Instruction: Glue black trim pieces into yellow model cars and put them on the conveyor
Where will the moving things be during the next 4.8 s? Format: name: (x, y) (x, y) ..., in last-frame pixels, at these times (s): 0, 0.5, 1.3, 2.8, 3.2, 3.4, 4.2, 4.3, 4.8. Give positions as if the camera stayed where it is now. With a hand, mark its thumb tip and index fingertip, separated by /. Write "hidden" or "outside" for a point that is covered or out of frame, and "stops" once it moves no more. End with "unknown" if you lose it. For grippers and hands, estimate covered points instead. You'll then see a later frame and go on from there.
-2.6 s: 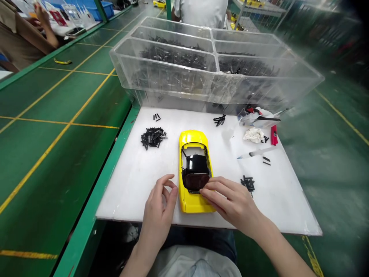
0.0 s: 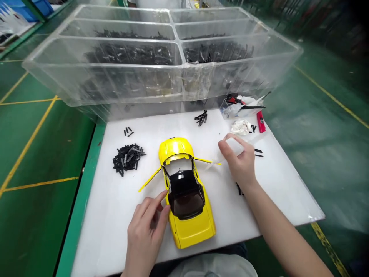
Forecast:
translucent white glue bottle: (232, 148) (223, 148) (217, 149) (225, 147) (175, 163) (158, 176) (154, 182) (154, 181) (168, 169)
left hand: (167, 206)/(168, 192) (165, 203)/(168, 196) (166, 203)/(168, 196) (166, 203)/(169, 197) (182, 229)/(169, 195) stops
right hand: (219, 141)/(231, 155) (215, 138)/(229, 160) (208, 141)/(222, 161) (225, 130)/(231, 152) (171, 148)/(190, 172) (152, 164)/(170, 183) (151, 171)/(167, 190) (150, 172)/(167, 190) (167, 156)/(186, 176)

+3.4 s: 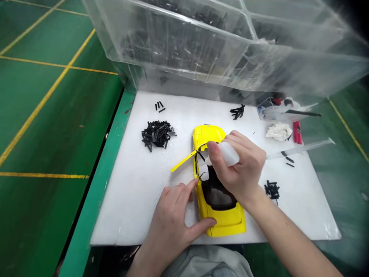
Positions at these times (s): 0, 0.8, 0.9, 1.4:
translucent white glue bottle: (224, 155) (216, 162) (216, 161) (241, 151)
right hand: (207, 142)/(226, 167) (201, 149)/(219, 174) (200, 150)/(218, 174) (229, 136)/(243, 163)

